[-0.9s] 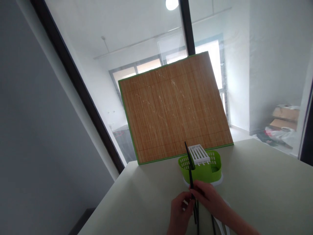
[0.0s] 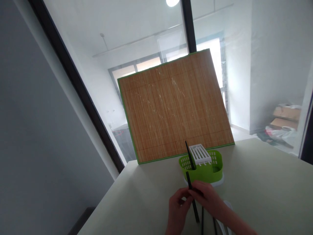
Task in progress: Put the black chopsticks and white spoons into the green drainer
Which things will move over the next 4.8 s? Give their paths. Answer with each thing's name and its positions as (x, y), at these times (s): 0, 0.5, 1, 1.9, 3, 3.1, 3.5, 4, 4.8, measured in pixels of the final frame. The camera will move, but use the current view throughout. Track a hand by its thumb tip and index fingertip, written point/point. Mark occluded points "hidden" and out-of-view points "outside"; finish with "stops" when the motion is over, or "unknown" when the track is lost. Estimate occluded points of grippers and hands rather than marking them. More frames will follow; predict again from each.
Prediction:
pair of black chopsticks: (193, 197) (192, 194) (181, 150) (187, 157) stops
pair of black chopsticks: (215, 226) (215, 226) (215, 226) (215, 226) hidden hidden (188, 209) (204, 201) (200, 203)
left hand: (192, 197)/(192, 193) (192, 192)/(193, 192) (179, 146)/(178, 146) (187, 157)/(185, 160) unknown
right hand: (189, 191)/(195, 197) (193, 192)/(193, 192) (213, 186)/(209, 183) (212, 187)/(208, 185) (206, 198)/(201, 199) (204, 201)/(200, 202) (201, 206)/(202, 209) (202, 202)/(197, 203) (198, 205)/(204, 214)

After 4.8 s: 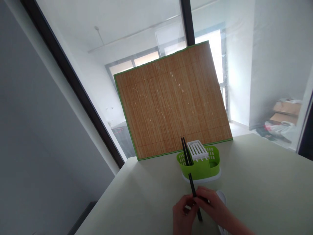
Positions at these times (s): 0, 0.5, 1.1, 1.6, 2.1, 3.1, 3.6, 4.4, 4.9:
pair of black chopsticks: (195, 197) (196, 195) (177, 144) (183, 151) (183, 152) hidden hidden hidden hidden
white spoon: (211, 206) (211, 206) (211, 206) (211, 206) (211, 206) (211, 206) (204, 214) (197, 193) (184, 167)
left hand: (197, 204)/(197, 200) (196, 199)/(198, 197) (178, 144)/(176, 144) (184, 155)/(182, 156) (180, 152)/(180, 154) (194, 193)/(196, 192) (202, 202)/(201, 199) (191, 185)/(191, 186) (177, 158)/(175, 159)
right hand: (194, 199)/(199, 207) (197, 197)/(195, 198) (201, 191)/(198, 189) (201, 192)/(198, 192) (202, 188)/(200, 190) (206, 190)/(207, 193) (205, 189)/(204, 193) (195, 200)/(200, 205) (200, 189)/(199, 188)

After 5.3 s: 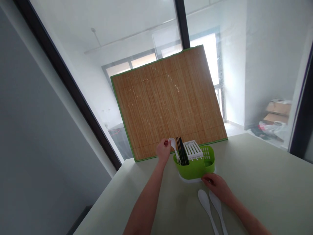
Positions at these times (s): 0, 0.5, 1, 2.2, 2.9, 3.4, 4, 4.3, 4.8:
white spoon: (175, 149) (180, 156) (179, 156) (179, 156) (179, 156) hidden hidden hidden hidden
white spoon: (208, 209) (208, 209) (208, 209) (173, 157) (177, 155) stops
white spoon: (219, 209) (219, 209) (219, 209) (219, 209) (219, 209) (219, 209) (219, 209) (197, 191) (190, 187)
left hand: (170, 141)/(169, 143) (176, 151)/(175, 152) (174, 165)/(172, 162) (166, 151)/(166, 152) (173, 152)/(173, 153) (172, 155)/(168, 152) (197, 195)/(200, 200) (198, 197)/(199, 193) (190, 188)/(191, 191)
right hand: (204, 179)/(203, 181) (202, 186)/(201, 188) (205, 196)/(206, 197) (207, 176)/(207, 180) (212, 180)/(210, 182) (210, 181)/(210, 184) (208, 191)/(212, 195) (205, 181)/(202, 177) (197, 192)/(192, 180)

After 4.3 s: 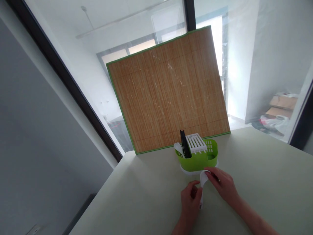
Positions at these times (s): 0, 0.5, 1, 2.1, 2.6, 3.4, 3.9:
white spoon: (202, 185) (193, 181) (175, 143) (178, 149) stops
left hand: (200, 189)/(200, 185) (192, 181)/(193, 184) (175, 144)/(175, 144) (175, 146)/(175, 148) (177, 150)/(177, 151) (186, 180)/(185, 186) (188, 185)/(188, 189)
right hand: (208, 174)/(204, 170) (199, 185)/(195, 173) (200, 183)/(196, 181) (201, 182)/(196, 181) (201, 183)/(196, 182) (204, 177)/(200, 171) (191, 150)/(199, 137)

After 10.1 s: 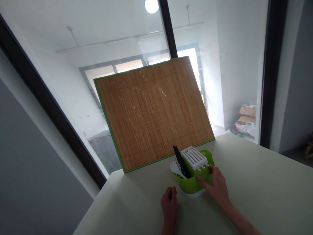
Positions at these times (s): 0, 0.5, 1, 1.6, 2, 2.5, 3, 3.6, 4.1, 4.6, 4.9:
bunch of white spoons: (177, 170) (182, 168) (187, 168) (165, 171) outside outside outside stops
bunch of black chopsticks: (182, 163) (182, 163) (182, 163) (182, 163) (182, 163) (182, 163) (182, 163) (185, 161) (171, 153) (108, 194) outside
left hand: (175, 187)/(175, 196) (175, 168)/(173, 166) (178, 164)/(178, 164) (153, 157)/(154, 157) (120, 216)/(120, 218) (109, 232)/(97, 231) (168, 171)/(162, 164) (180, 156)/(183, 156) (162, 142)/(165, 146) (113, 174)/(116, 179) (83, 230)/outside
right hand: (200, 176)/(208, 168) (207, 181)/(209, 170) (203, 189)/(200, 181) (202, 193)/(198, 188) (198, 199)/(194, 196) (199, 199)/(195, 196) (197, 208)/(193, 210) (196, 212)/(192, 215) (196, 212)/(194, 216) stops

